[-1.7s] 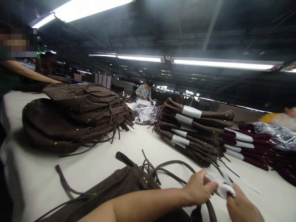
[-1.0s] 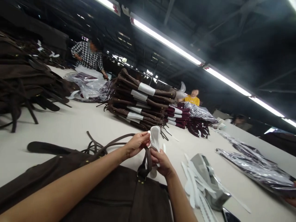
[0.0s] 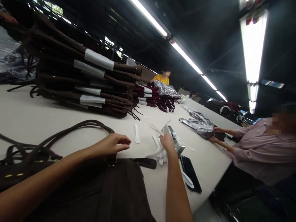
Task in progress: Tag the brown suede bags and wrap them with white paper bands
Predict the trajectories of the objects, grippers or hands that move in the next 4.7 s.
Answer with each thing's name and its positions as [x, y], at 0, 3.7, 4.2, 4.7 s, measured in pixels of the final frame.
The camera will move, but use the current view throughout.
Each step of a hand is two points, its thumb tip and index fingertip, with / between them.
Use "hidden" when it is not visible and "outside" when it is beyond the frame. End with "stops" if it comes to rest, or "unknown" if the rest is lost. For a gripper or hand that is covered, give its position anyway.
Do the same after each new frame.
bunch of white paper strips: [160, 150] [158, 129] [148, 146] [133, 140]
left hand: [132, 148]/[133, 145] [150, 142]/[143, 123] [142, 145]/[146, 141] [139, 128]/[139, 129]
right hand: [160, 137]/[160, 138] [156, 131]/[158, 128] [134, 145]/[135, 144] [142, 142]/[139, 142]

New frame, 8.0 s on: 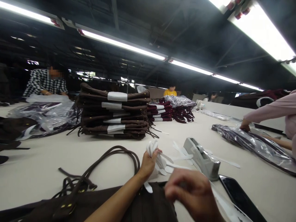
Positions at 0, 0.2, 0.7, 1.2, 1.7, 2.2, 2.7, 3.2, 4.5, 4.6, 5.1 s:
bunch of white paper strips: [154, 157] [157, 159] [161, 157] [153, 160] [162, 158] [152, 151] [160, 158] [160, 157] [146, 150] [146, 150] [153, 153]
left hand: [159, 150]/[160, 152] [163, 152]/[163, 155] [166, 153]/[167, 158] [160, 149]/[159, 157] [171, 154]/[168, 161] [162, 150]/[160, 151] [171, 155]/[168, 156] [170, 156]/[167, 155] [155, 144]/[151, 143] [155, 144]/[151, 143] [162, 150]/[157, 147]
right hand: [169, 184]/[174, 192] [163, 151]/[167, 145] [169, 148]/[169, 154] [181, 150]/[185, 149] [172, 146]/[170, 151] [175, 146]/[172, 152] [168, 150]/[168, 152] [171, 151]/[173, 161] [184, 151]/[184, 158] [184, 150]/[183, 156] [180, 150]/[184, 158]

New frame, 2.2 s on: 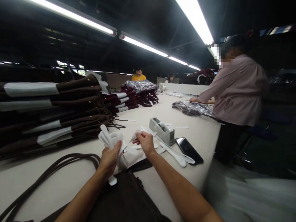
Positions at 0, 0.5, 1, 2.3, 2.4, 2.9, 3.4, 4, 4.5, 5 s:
bunch of white paper strips: [111, 145] [119, 149] [120, 148] [101, 147] [102, 147] [111, 147] [120, 150] [113, 147] [116, 148] [117, 150]
left hand: [123, 140]/[122, 141] [129, 141]/[130, 143] [129, 143]/[129, 142] [110, 137]/[107, 138] [111, 137]/[108, 137] [120, 140]/[116, 139] [131, 144]/[127, 143] [124, 142]/[120, 141] [127, 142]/[125, 144] [129, 144]/[126, 146]
right hand: [135, 132]/[134, 137] [126, 138]/[128, 140] [130, 138]/[135, 145] [147, 132]/[148, 138] [146, 131]/[147, 137] [142, 133]/[147, 139] [127, 141]/[132, 144] [142, 134]/[146, 133] [141, 133]/[146, 134] [138, 133]/[136, 135]

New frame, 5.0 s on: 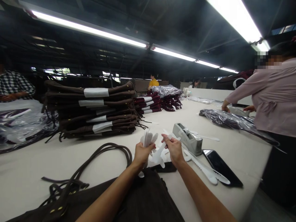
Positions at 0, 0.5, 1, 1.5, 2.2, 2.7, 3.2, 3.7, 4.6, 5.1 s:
bunch of white paper strips: [147, 147] [148, 146] [145, 147] [147, 146] [150, 145] [142, 144] [141, 142] [147, 145] [150, 142] [148, 144]
left hand: [157, 144]/[154, 145] [159, 145]/[155, 146] [156, 140]/[152, 141] [157, 141]/[154, 144] [160, 143]/[158, 145] [151, 140]/[149, 140] [150, 138]/[148, 138] [159, 146]/[153, 141] [162, 146]/[159, 146] [156, 139]/[156, 142]
right hand: [165, 135]/[163, 137] [157, 139]/[158, 141] [161, 138]/[160, 140] [161, 137]/[160, 143] [164, 136]/[165, 142] [171, 134]/[175, 129] unknown

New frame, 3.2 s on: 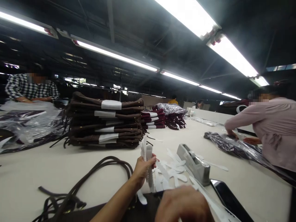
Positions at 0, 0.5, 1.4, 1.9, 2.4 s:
bunch of white paper strips: [148, 160] [154, 164] [157, 161] [154, 163] [160, 163]
left hand: [158, 157]/[155, 156] [166, 167]/[160, 161] [169, 167]/[165, 168] [163, 158]/[163, 163] [169, 167]/[165, 168]

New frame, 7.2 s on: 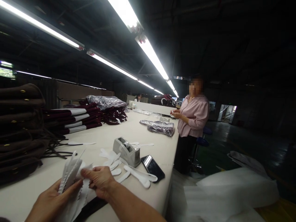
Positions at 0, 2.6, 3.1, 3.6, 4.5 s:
bunch of white paper strips: [72, 182] hidden hidden [64, 180] [70, 188]
right hand: [79, 172]/[91, 174] [86, 164]/[86, 169] [82, 169]/[90, 170] [94, 163]/[96, 161] [92, 162]/[92, 166]

